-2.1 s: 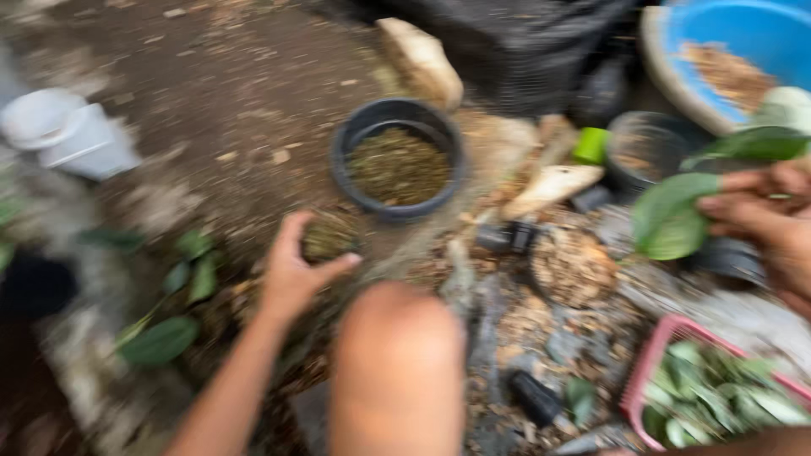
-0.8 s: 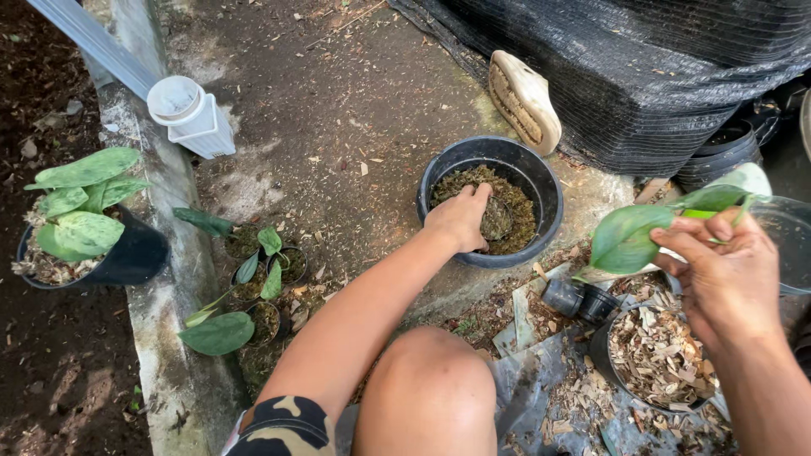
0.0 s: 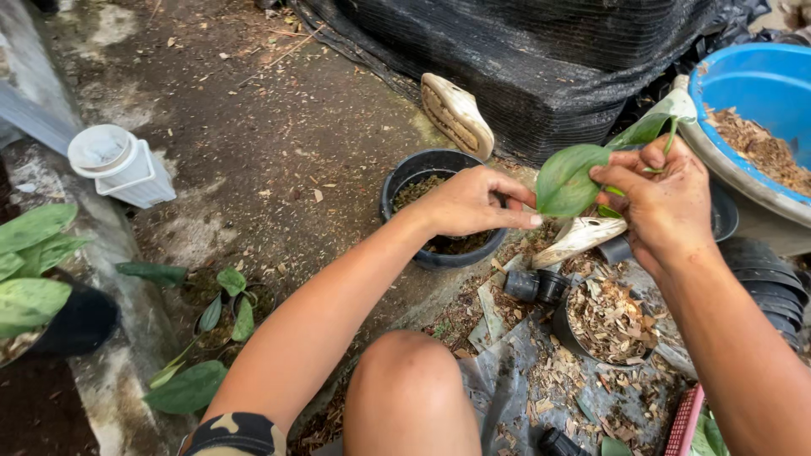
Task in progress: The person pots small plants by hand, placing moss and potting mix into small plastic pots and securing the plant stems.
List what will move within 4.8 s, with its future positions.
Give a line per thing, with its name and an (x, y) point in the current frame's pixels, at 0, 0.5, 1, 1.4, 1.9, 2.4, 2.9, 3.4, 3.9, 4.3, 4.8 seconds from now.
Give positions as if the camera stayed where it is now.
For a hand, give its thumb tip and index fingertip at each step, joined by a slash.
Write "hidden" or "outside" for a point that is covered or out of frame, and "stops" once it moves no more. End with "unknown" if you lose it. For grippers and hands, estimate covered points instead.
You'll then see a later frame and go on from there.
green leaf cutting: (570, 181) (504, 140) (446, 151) (474, 162) (470, 168) (454, 180) (457, 169) (427, 194) (420, 196) (416, 197) (427, 184)
pale variegated leaf cutting: (655, 122) (666, 122) (604, 252) (601, 328) stops
left hand: (534, 224)/(536, 206) (486, 199)/(486, 189) (464, 200)/(462, 191) (467, 211)/(466, 204) (495, 202)/(485, 197) (480, 211)/(472, 205) (441, 249)/(458, 215) (436, 245)/(452, 221) (434, 237)/(440, 233) (445, 232)/(441, 218) (441, 210)/(441, 204)
right hand: (604, 168)/(651, 160) (634, 143)/(629, 149) (609, 260)/(611, 276) (614, 318)/(628, 304) (509, 228)/(513, 211) (478, 224)/(482, 214) (473, 213)/(474, 214) (462, 217)/(461, 219) (458, 223)/(458, 219) (457, 224)/(450, 218) (450, 221)/(448, 214)

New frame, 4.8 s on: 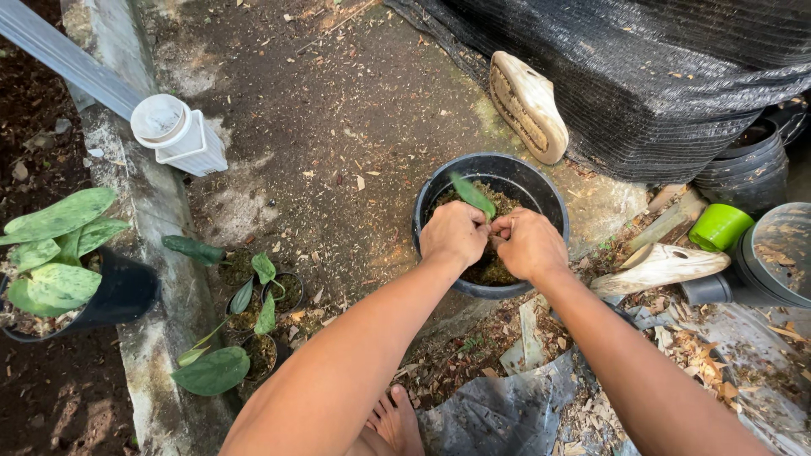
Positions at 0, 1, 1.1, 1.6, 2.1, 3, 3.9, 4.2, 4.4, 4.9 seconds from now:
small black pot of moss: (489, 247) (489, 247) (489, 247) (489, 247) (489, 247) (489, 247) (494, 253) (508, 240) (518, 234) (539, 224)
green leaf cutting: (473, 195) (479, 190) (481, 192) (479, 192) (484, 195) (481, 200) (486, 195) (480, 180) (487, 169) (498, 155)
left hand: (485, 230)/(486, 221) (473, 234)/(477, 222) (473, 236)/(476, 224) (476, 233)/(477, 224) (476, 234)/(477, 226) (478, 237)/(477, 233) (482, 235)/(485, 225) (493, 222)/(490, 211) (504, 216)/(501, 204) (532, 208)/(525, 193)
right hand: (494, 242)/(493, 232) (484, 242)/(484, 234) (483, 244)/(484, 236) (488, 241)/(492, 227) (484, 246)/(488, 235) (490, 250)/(493, 238) (485, 241)/(499, 227) (499, 222)/(501, 209) (512, 212)/(514, 196) (541, 197)/(539, 179)

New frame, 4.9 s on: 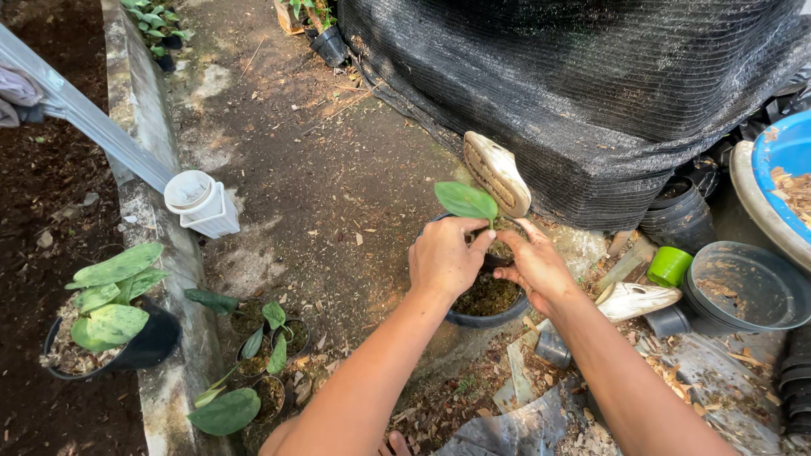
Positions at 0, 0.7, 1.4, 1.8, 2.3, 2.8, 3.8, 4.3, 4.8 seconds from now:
small black pot of moss: (498, 247) (503, 254) (501, 250) (511, 237) (511, 238) (504, 247) (557, 225) (583, 230) (576, 233)
green leaf cutting: (466, 200) (486, 198) (475, 197) (523, 182) (514, 182) (496, 187) (549, 169) (554, 196) (540, 191)
left hand: (493, 236)/(488, 226) (493, 248)/(494, 231) (492, 245)/(493, 225) (518, 245)/(505, 215) (505, 244)/(504, 223) (509, 230)/(503, 221) (556, 260)/(548, 205) (556, 266)/(554, 215) (542, 270)/(542, 222)
right hand: (505, 232)/(504, 219) (511, 228)/(499, 225) (517, 227)/(503, 226) (525, 224)/(515, 214) (511, 239)/(507, 223) (519, 225)/(501, 226) (567, 204)/(527, 208) (668, 423)/(671, 416) outside/(666, 455)

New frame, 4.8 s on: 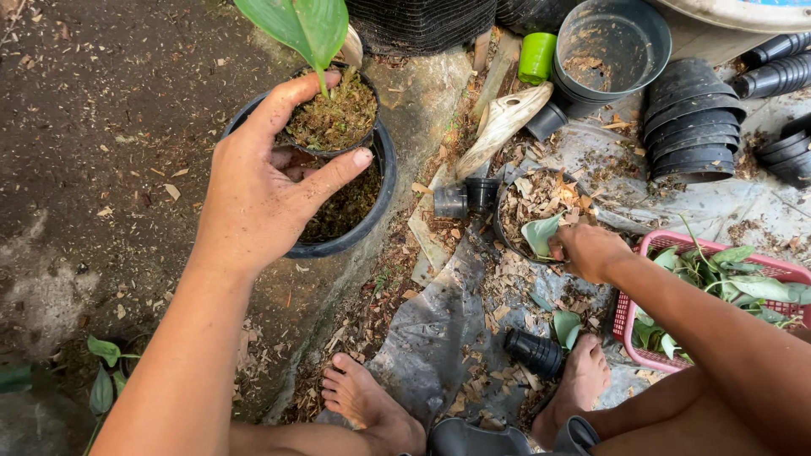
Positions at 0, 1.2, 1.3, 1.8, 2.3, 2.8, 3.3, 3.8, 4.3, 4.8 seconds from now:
small black pot of moss: (329, 111) (326, 105) (329, 103) (330, 112) (324, 120) (321, 119) (332, 116) (340, 119) (359, 116) (363, 119)
green leaf cutting: (298, 23) outside outside outside outside outside outside outside outside outside
pale variegated leaf cutting: (541, 236) (591, 160) (532, 181) (379, 188) (337, 167) (333, 167) (363, 125) (342, 153) hidden hidden
left hand: (364, 161)/(333, 80) (374, 150)/(306, 53) (379, 152)/(313, 55) (381, 157)/(314, 61) (377, 166)/(310, 64) (377, 161)/(310, 66) (385, 165)/(320, 68) (392, 160)/(328, 69) (405, 153)/(336, 63) (405, 162)/(341, 67)
right hand: (569, 266)/(562, 257) (528, 84)/(519, 83) (466, 86)/(461, 77) (360, 95)/(344, 60) (341, 128)/(330, 103) (336, 151)/(331, 114) (375, 133)/(374, 112) (359, 155)/(354, 122) (385, 128)/(371, 90) (370, 132)/(370, 103)

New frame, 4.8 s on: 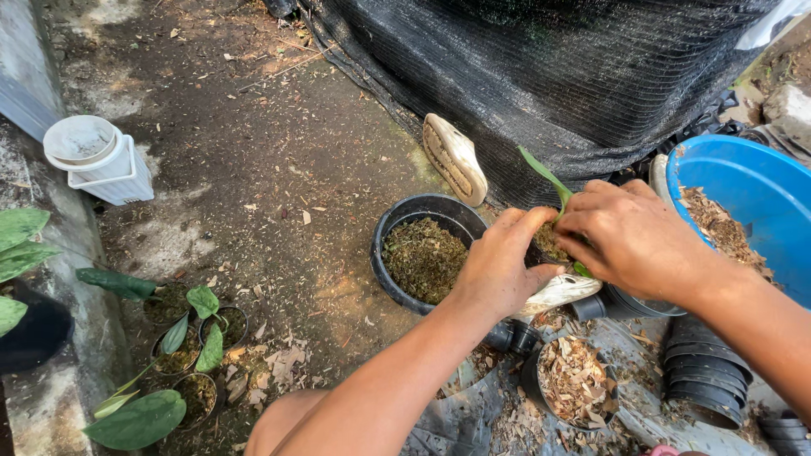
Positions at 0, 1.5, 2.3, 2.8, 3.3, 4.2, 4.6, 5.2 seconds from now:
small black pot of moss: (547, 243) (559, 242) (557, 252) (549, 267) (547, 272) (499, 276) (457, 264) (440, 253)
green leaf cutting: (545, 174) (535, 173) (531, 185) (540, 197) (532, 201) (477, 202) (427, 203) (397, 187)
pale variegated leaf cutting: hidden (595, 206) (600, 220) (578, 224) (568, 229) (514, 230) (474, 223) (442, 197)
left hand: (561, 277)/(551, 214) (567, 270)/(549, 210) (576, 280)/(549, 222) (569, 299)/(553, 240) (563, 298)/(548, 233) (516, 241)/(508, 236) (475, 237)/(468, 230) (449, 219)/(442, 209)
right hand: (557, 252)/(558, 237) (613, 253)/(612, 245) (595, 243)/(587, 233) (564, 255)/(556, 246) (556, 257)/(553, 232) (515, 262)/(500, 246) (473, 253)/(461, 231) (450, 231)/(435, 219)

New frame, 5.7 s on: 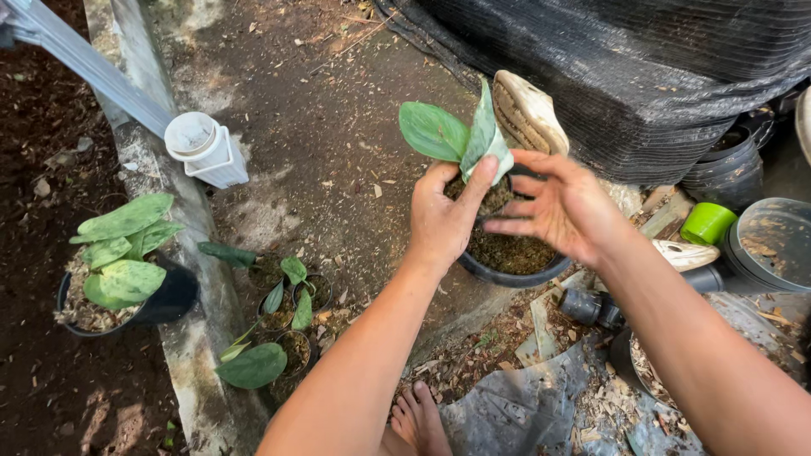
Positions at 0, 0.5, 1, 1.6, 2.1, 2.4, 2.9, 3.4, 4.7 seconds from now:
small black pot of moss: (487, 196) (464, 195) (486, 192) (515, 184) (525, 196) (535, 190) (560, 204) (563, 205) (547, 220)
green leaf cutting: (433, 132) (408, 131) (423, 143) (447, 133) (472, 125) (475, 132) (499, 142) (520, 125) (525, 135)
pale variegated leaf cutting: (487, 139) (460, 135) (464, 143) (487, 127) (520, 128) (525, 123) (560, 142) (571, 143) (578, 189)
handful of moss: hidden (515, 227) (514, 181) (515, 177) hidden hidden hidden hidden hidden
left hand: (492, 167)/(489, 162) (466, 156)/(472, 164) (477, 154)/(478, 165) (501, 142)/(497, 151) (518, 148)/(528, 157) (534, 166)/(535, 156) (564, 190)/(558, 168) (573, 189)/(553, 159) (553, 180)/(552, 179)
right hand: (525, 169)/(503, 164) (515, 234)/(507, 220) (537, 166)/(517, 156) (528, 181)/(521, 172) (532, 178)/(517, 179) (548, 172)/(529, 171) (586, 172)/(555, 165) (583, 177)/(559, 165) (574, 186)/(547, 179)

